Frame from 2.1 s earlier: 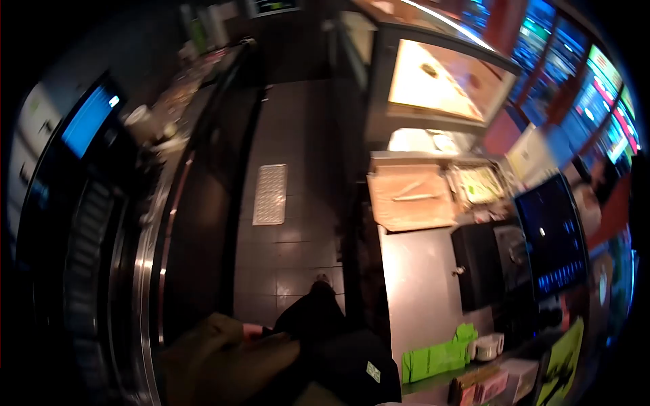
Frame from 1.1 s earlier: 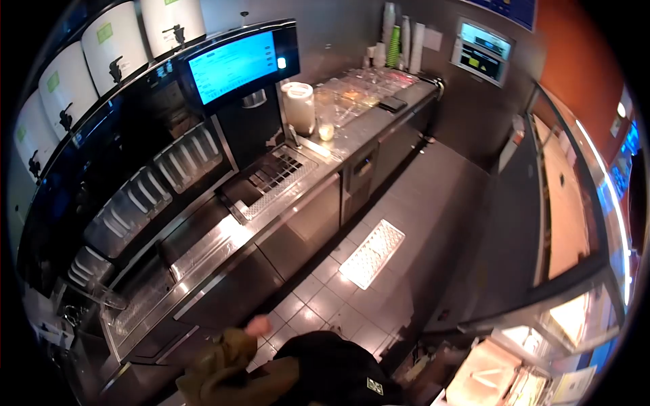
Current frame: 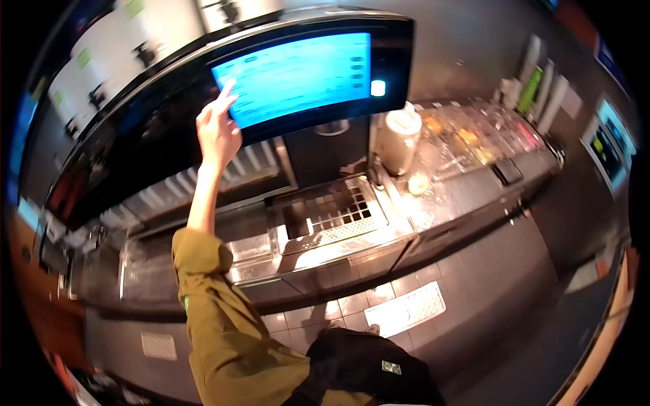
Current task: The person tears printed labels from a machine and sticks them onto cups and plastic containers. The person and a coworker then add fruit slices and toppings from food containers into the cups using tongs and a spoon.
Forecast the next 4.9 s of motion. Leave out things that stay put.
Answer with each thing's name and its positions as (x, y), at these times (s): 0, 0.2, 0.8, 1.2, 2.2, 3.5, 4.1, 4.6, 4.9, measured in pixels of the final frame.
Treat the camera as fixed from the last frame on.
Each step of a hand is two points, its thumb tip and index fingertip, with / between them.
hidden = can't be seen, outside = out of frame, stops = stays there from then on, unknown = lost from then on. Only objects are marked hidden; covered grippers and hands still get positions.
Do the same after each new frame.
left hand: (229, 122)/(237, 96) (253, 141)/(259, 117) (456, 304)/(458, 302) (521, 259)/(513, 261) (555, 208)/(554, 211) (583, 179)/(583, 176) (581, 173)/(581, 173) (589, 175)/(587, 171) (583, 178)/(580, 176)

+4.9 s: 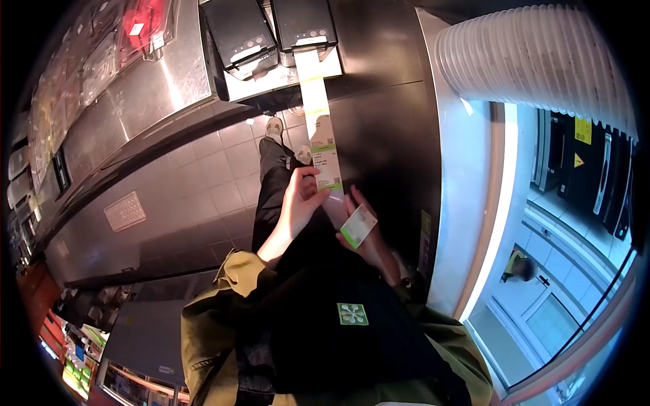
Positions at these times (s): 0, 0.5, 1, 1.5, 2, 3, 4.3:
strip of printed labels: (321, 134) (318, 125) (313, 121) hidden hidden hidden hidden
white and green sticker label: (357, 225) (357, 187) (353, 183) hidden hidden hidden hidden
white and green sticker label: (326, 171) (327, 167) (242, 83) hidden hidden hidden (64, 68)
left hand: (328, 191)/(318, 173) (326, 192)/(324, 182) (239, 119)/(232, 111) unknown
right hand: (345, 226)/(348, 193) (336, 194)/(347, 160) (333, 184)/(352, 137) unknown

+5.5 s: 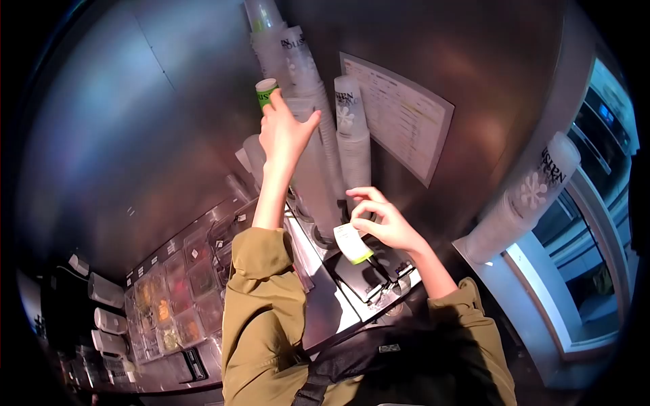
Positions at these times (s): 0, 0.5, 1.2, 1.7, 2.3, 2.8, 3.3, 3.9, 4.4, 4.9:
white and green sticker label: (352, 244) (356, 238) (369, 181) (368, 159) (374, 173) (368, 186) (354, 222) (369, 391) (363, 371) (354, 332)
green paper cup: hidden hidden (301, 130) (302, 122) (304, 114) (275, 48) (197, 148) (324, 307) (339, 336) (345, 324)
left hand: (313, 114)/(273, 95) (243, 119)/(242, 120) (295, 133)/(293, 122) (309, 117)/(309, 110) (310, 85)/(312, 82) (271, 27)/(263, 31) (202, 192)/(192, 183) (311, 339)/(324, 313) (319, 367)/(332, 337) (337, 347)/(329, 323)
right hand: (355, 224)/(357, 223) (365, 224)/(368, 217) (379, 175)/(386, 172) (382, 155)/(386, 150) (388, 165)/(395, 162) (383, 177)/(390, 173) (362, 198)/(372, 190) (367, 362)/(369, 354) (364, 360)/(366, 350) (349, 333)/(345, 283)

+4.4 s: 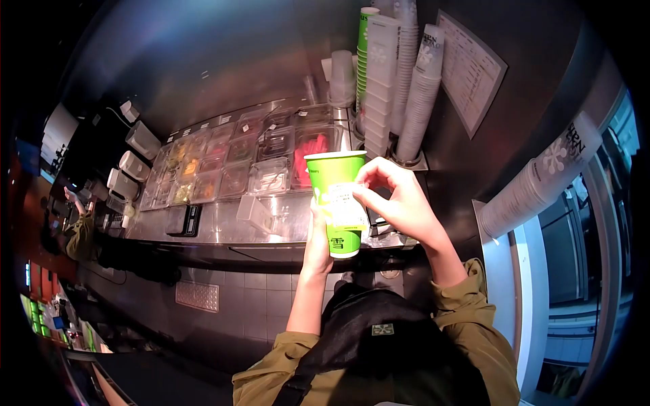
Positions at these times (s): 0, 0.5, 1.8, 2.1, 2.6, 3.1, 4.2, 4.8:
strip of printed labels: hidden hidden (413, 264) (417, 257) (419, 260) (424, 228) hidden hidden
white and green sticker label: hidden hidden (414, 282) (418, 275) (411, 236) (441, 230) (383, 88) (371, 132)
green paper cup: (338, 203) (349, 196) (291, 212) stops
tall square frosted plastic cup: (382, 51) (382, 51) (382, 51) (382, 51) (382, 51) (382, 51) (329, 93) (334, 124)
left hand: (307, 205)/(334, 193) (332, 201)/(336, 188) (395, 274)/(397, 268) (415, 282)/(419, 274) (406, 249)/(408, 244) (415, 171)/(416, 152) (360, 124)/(312, 114) (372, 151)/(343, 164)
right hand: (353, 192)/(359, 185) (351, 187)/(369, 151) (412, 292)/(412, 290) (417, 294)/(416, 291) (423, 291)/(422, 283) (436, 242)/(440, 231) (393, 94)/(387, 85) (367, 143)/(365, 135)

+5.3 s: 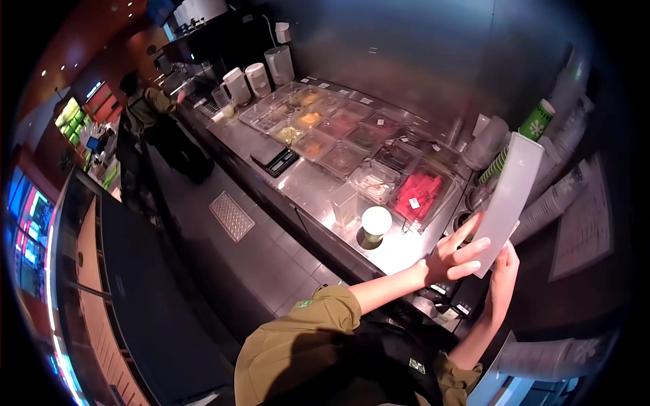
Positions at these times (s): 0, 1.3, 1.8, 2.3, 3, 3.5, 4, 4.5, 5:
tall square frosted plastic cup: (345, 206) (345, 198) (255, 166) (230, 123) (223, 106) (232, 98) (244, 96) (244, 99) (252, 99)
tall square frosted plastic cup: (507, 201) (423, 286) (305, 187) (253, 136) (244, 131) stops
clear plastic container lid: (288, 133) (288, 133) (288, 133) (288, 133) (288, 128) (273, 121) stops
left hand: (478, 258)/(473, 262) (349, 213)/(332, 203) (262, 174)/(254, 169) (234, 131)/(227, 127) (226, 113)/(224, 112) (235, 106)/(234, 106) (246, 104)/(246, 103) (246, 107)/(246, 105) (237, 121)/(236, 120)
right hand: (503, 244)/(492, 235) (415, 293)/(426, 281) (303, 195)/(315, 183) (249, 141)/(255, 131) (288, 133)/(291, 131) (276, 125)/(277, 125) (285, 141)/(293, 136) stops

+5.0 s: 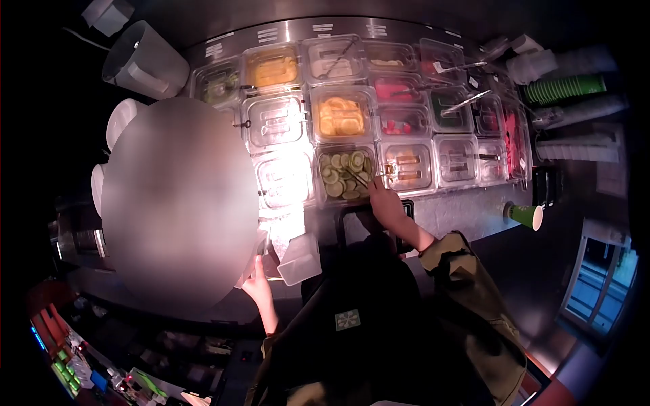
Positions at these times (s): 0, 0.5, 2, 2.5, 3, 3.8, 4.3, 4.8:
tall square frosted plastic cup: (267, 216) (306, 203) (240, 254) stops
tall square frosted plastic cup: (299, 258) (299, 258) (300, 259) (315, 232) (292, 244) (298, 241) (301, 240) (304, 245)
metal tongs: (362, 181) (396, 212) (371, 173) (383, 223) (373, 156) (378, 49) (372, 61) (378, 34)
clear plastic container lid: (392, 57) (392, 57) (392, 57) (392, 57) (392, 57) (392, 57) (391, 51) (388, 37)
left hand: (256, 257)/(244, 255) (292, 220)/(281, 190) (313, 271)/(277, 244) (321, 253)/(297, 229) (301, 254)/(278, 242) (303, 258)/(277, 247) (311, 254)/(279, 240) (302, 256)/(283, 250)
right hand: (377, 197)/(375, 191) (416, 229)/(416, 217) (373, 183)/(372, 177) (417, 232)/(410, 223) (387, 176)/(385, 172) (391, 60)/(392, 53) (395, 63)/(391, 58) (390, 42)/(389, 35)

